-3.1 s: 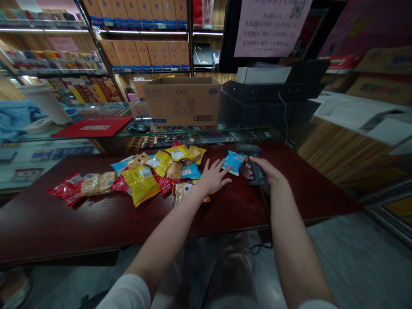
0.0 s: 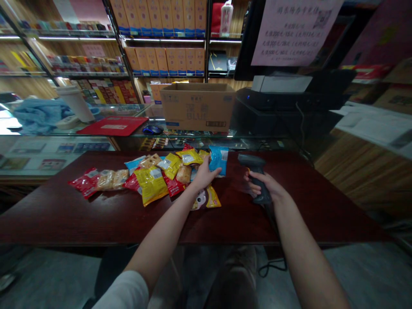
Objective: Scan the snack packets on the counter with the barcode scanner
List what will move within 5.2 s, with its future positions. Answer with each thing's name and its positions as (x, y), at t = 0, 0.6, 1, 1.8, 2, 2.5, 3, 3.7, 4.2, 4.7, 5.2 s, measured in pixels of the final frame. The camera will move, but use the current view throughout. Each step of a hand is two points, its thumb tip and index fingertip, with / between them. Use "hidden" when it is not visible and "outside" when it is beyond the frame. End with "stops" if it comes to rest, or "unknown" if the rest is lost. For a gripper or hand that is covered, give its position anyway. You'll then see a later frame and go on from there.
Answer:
black barcode scanner: (256, 175) (256, 176) (257, 176) (254, 169) (247, 167) (231, 175) (200, 167) (177, 170) (185, 173) (197, 180) (199, 181)
blue snack packet: (218, 160) (203, 153) (193, 154) (197, 152) (190, 154) (190, 154) (190, 154) (198, 161) (232, 169) stops
left hand: (220, 168)/(214, 156) (205, 155)/(192, 144) (189, 153)/(183, 142) (201, 152)/(197, 145) (228, 165)/(226, 157) (230, 164)/(228, 166) (203, 160)/(206, 160) (174, 156)/(189, 164) (184, 161)/(196, 171) (200, 170)/(208, 180) (204, 169)/(208, 181)
right hand: (249, 173)/(247, 175) (251, 171)/(246, 172) (251, 172)/(248, 172) (255, 165)/(254, 163) (245, 168)/(247, 163) (227, 177)/(234, 167) (221, 173)/(225, 170) (202, 163)/(209, 163) (243, 172)/(250, 170) stops

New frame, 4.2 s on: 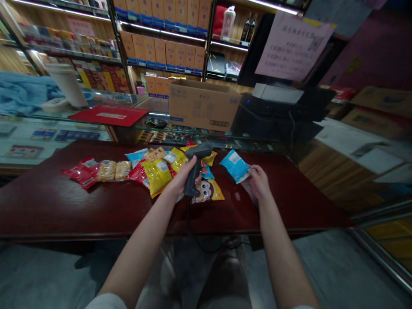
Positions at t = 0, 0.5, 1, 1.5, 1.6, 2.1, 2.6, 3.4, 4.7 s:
black barcode scanner: (195, 167) (206, 173) (206, 175) (204, 174) (202, 173) (203, 176) (208, 174) (199, 170) (203, 174)
blue snack packet: (236, 166) (236, 167) (236, 168) (245, 167) (253, 167) (268, 172) (271, 170) stops
yellow cartoon-face snack packet: (207, 191) (207, 191) (207, 191) (207, 191) (207, 191) (207, 191) (207, 191) (233, 184) (256, 191)
left hand: (197, 155)/(205, 165) (212, 164)/(215, 174) (213, 164)/(214, 175) (211, 162)/(213, 172) (209, 162)/(210, 171) (210, 164)/(208, 176) (211, 162)/(217, 171) (203, 157)/(206, 168) (210, 163)/(212, 177)
right hand: (245, 168)/(250, 167) (245, 170)/(249, 169) (243, 171)/(249, 169) (255, 168)/(260, 169) (263, 168)/(268, 170) (275, 176)/(281, 177) (254, 174)/(256, 175) (235, 184)/(243, 182) (263, 175)/(262, 175)

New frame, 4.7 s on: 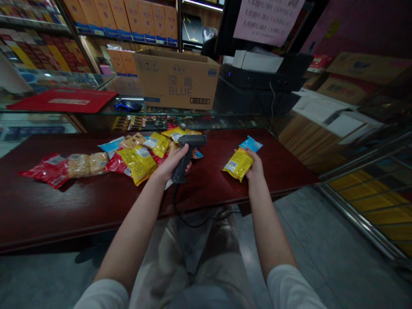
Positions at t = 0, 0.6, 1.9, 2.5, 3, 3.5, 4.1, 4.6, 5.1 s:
black barcode scanner: (186, 154) (196, 165) (177, 145) (171, 143) (171, 142) (175, 146) (183, 149) (189, 154) (196, 158)
yellow cartoon-face snack packet: (238, 164) (232, 160) (243, 153) (246, 147) stops
clear cracker packet: hidden hidden (190, 135) (190, 135) (192, 135) (194, 138) (225, 133) (224, 142) (222, 143)
left hand: (191, 142)/(196, 157) (204, 158)/(205, 166) (175, 132)/(185, 140) (165, 129)/(180, 139) (164, 129)/(179, 139) (172, 132)/(182, 140) (185, 137)/(192, 146) (192, 143)/(200, 152) (201, 148)/(206, 156)
right hand: (246, 149)/(245, 149) (241, 147)/(243, 143) (243, 150)/(250, 147) (206, 140)/(210, 139) (195, 139)/(199, 139) (195, 138)/(199, 142) (233, 135)/(233, 135) (229, 134)/(228, 134) (223, 136)/(222, 134)

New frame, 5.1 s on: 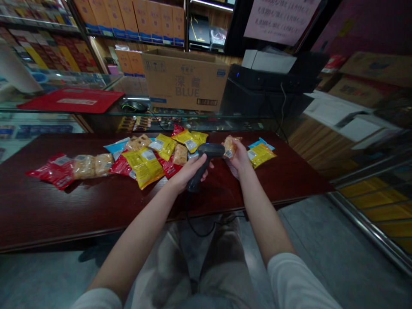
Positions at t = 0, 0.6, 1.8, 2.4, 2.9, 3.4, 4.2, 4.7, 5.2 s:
black barcode scanner: (203, 163) (200, 161) hidden (181, 144) (190, 152) (192, 154) (181, 149) stops
clear cracker packet: (230, 147) (233, 146) (287, 170) stops
small yellow snack packet: (187, 140) (187, 140) (187, 140) (212, 137) (220, 135) (217, 135) (243, 146) (247, 145) (247, 145)
small yellow snack packet: (200, 138) (200, 138) (200, 138) (200, 138) (200, 138) (200, 138) (200, 138) (200, 138) (212, 137)
right hand: (231, 139)/(230, 137) (235, 137)/(239, 135) (210, 143)/(212, 139) (210, 145)/(218, 138) (221, 141)/(226, 139) (219, 142)/(225, 142) (244, 143)/(243, 138) (216, 141)/(217, 141) (215, 142)/(219, 144)

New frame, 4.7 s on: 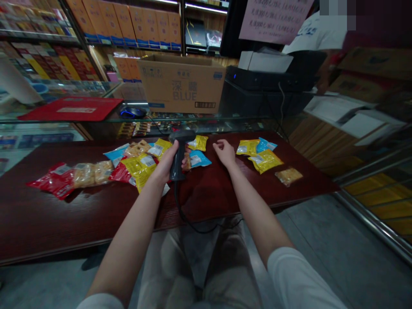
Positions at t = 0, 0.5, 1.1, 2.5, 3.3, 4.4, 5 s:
black barcode scanner: (179, 153) (180, 153) (187, 157) (180, 151) (175, 150) (191, 159) (190, 157)
small yellow snack packet: (199, 143) (210, 143) (223, 140) (258, 142) (261, 146) stops
blue snack packet: (200, 159) (200, 159) (200, 159) (200, 159) (196, 158) (221, 143) (220, 141)
left hand: (179, 137)/(189, 150) (179, 138)/(189, 151) (192, 143)/(197, 156) (179, 137)/(190, 152) (172, 135)/(186, 146) (195, 145)/(202, 158) (194, 144)/(200, 156)
right hand: (215, 144)/(216, 143) (215, 144)/(219, 146) (228, 148)/(235, 150) (251, 146)/(249, 143) (202, 161)/(207, 162) (219, 152)/(225, 141) (220, 149)/(226, 138)

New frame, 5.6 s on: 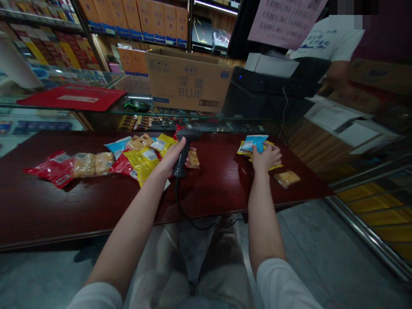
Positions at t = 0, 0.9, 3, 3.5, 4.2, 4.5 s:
black barcode scanner: (184, 149) (188, 150) (199, 158) (198, 158) (193, 154) (190, 151)
blue snack packet: (255, 142) (235, 142) stops
clear cracker packet: (193, 159) (193, 159) (223, 144) (224, 144) (248, 143) (245, 143)
left hand: (187, 135)/(195, 146) (187, 135)/(195, 145) (203, 147)/(208, 156) (202, 146)/(209, 155) (196, 140)/(203, 150) (191, 138)/(200, 152)
right hand: (257, 146)/(263, 143) (217, 150)/(216, 149) (225, 148)/(223, 145) (226, 149)/(224, 144) (248, 148)/(250, 143) (240, 147)/(246, 140)

